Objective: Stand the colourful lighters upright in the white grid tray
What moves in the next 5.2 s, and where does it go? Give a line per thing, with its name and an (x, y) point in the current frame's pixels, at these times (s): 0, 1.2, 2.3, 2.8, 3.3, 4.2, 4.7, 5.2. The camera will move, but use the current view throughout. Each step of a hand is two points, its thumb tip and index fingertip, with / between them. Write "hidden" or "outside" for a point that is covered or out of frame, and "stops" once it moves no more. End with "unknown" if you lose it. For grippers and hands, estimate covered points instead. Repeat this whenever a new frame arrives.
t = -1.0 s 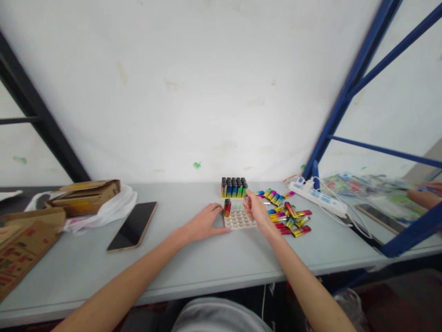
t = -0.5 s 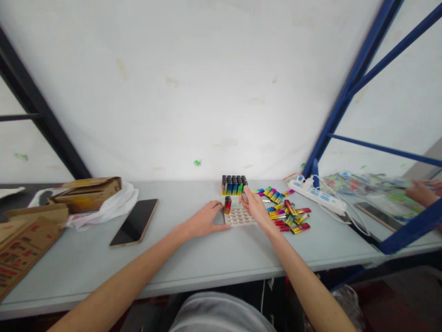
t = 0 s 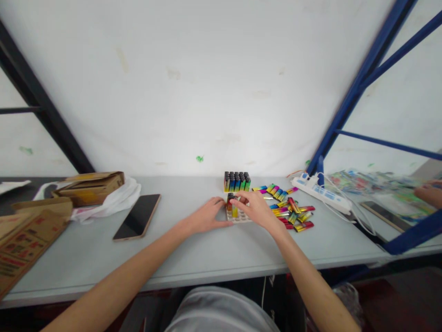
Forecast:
blue and gold lighter: hidden hidden (263, 185) (252, 185) (250, 195) (244, 194) (237, 205) (233, 210)
right hand: (230, 202)/(232, 201) (270, 199)/(269, 192) (260, 185)/(260, 175) (245, 184)/(247, 191) (242, 193)/(250, 203) (235, 193)/(240, 201) (232, 208)/(240, 213) (231, 210)/(236, 213)

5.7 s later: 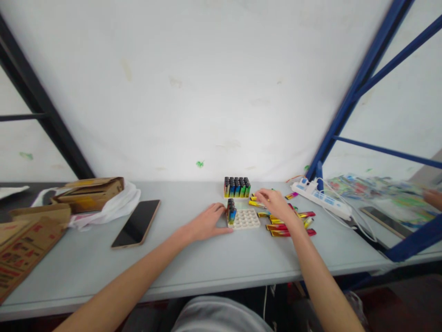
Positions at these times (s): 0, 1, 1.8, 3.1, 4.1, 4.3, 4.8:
blue and gold lighter: hidden (269, 190) (256, 195) (251, 199) (238, 215) (231, 220) (231, 220)
right hand: (256, 194)/(255, 199) (265, 187)/(267, 192) (260, 179)/(254, 198) (249, 187)/(243, 200) (234, 218)/(238, 225) (241, 217)/(241, 220) (258, 209)/(254, 201)

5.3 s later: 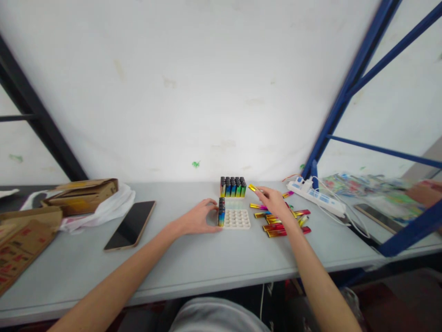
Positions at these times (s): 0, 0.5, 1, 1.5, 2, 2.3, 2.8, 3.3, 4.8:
gold lighter: (253, 189) (252, 197) (251, 197) (246, 199) (235, 209) (232, 209) (229, 205) stops
magenta and gold lighter: hidden hidden hidden hidden (264, 208) (264, 208) (256, 207) (256, 197) (246, 201)
right hand: (255, 192)/(253, 191) (247, 186)/(244, 194) (241, 195)/(249, 205) (237, 199)/(244, 208) (229, 204)/(235, 213) (230, 211)/(233, 216) (257, 205)/(255, 202) (257, 200)/(258, 199) (237, 197)/(246, 209)

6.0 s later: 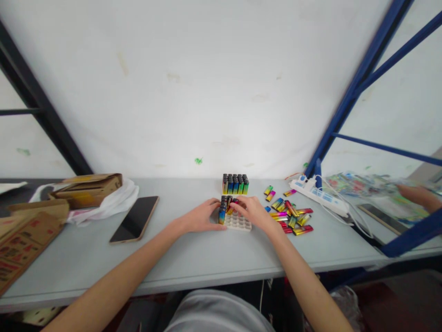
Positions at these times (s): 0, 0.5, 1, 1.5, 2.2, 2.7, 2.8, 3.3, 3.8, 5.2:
green and gold lighter: (268, 190) (268, 190) (268, 190) (263, 197) (254, 200) (256, 191) (258, 188) (251, 194) (250, 197) (230, 210)
right hand: (231, 204)/(234, 210) (237, 199)/(241, 204) (265, 199)/(264, 194) (260, 201)/(258, 194) (257, 205)/(251, 203) (252, 193)/(251, 193) (253, 189)/(252, 192) (243, 192)/(251, 204) (242, 193)/(250, 204) (229, 211)/(237, 216)

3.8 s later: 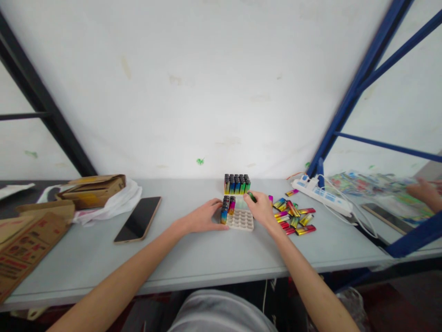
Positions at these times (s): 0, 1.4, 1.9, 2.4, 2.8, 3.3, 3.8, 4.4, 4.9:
green and gold lighter: (252, 197) (232, 210) stops
magenta and gold lighter: (271, 199) (271, 199) (270, 201) (258, 194) (248, 190) (249, 200) (248, 200) (243, 199) (236, 213)
right hand: (244, 194)/(252, 205) (231, 212)/(239, 217) (266, 202)/(266, 200) (253, 192)/(251, 192) (241, 189)/(240, 193) (241, 199)/(248, 208) (240, 198)/(248, 208) (237, 194)/(240, 203) (233, 214)/(237, 221)

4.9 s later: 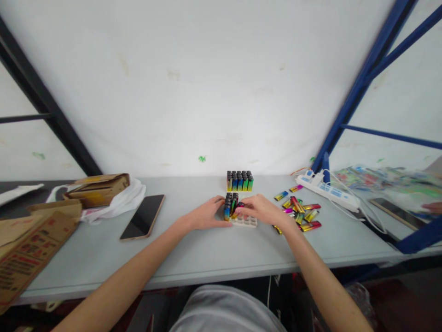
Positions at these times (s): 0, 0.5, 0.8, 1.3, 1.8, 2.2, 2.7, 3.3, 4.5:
red and gold lighter: (296, 204) (296, 204) (291, 196) (286, 186) (263, 184) (256, 192) (254, 192) (250, 194) (236, 214)
right hand: (236, 211)/(240, 218) (243, 203)/(249, 210) (285, 186)/(286, 186) (277, 186)/(281, 194) (253, 180)/(259, 193) (246, 189)/(257, 198) (243, 189)/(254, 199) (242, 192)/(250, 201) (233, 214)/(244, 222)

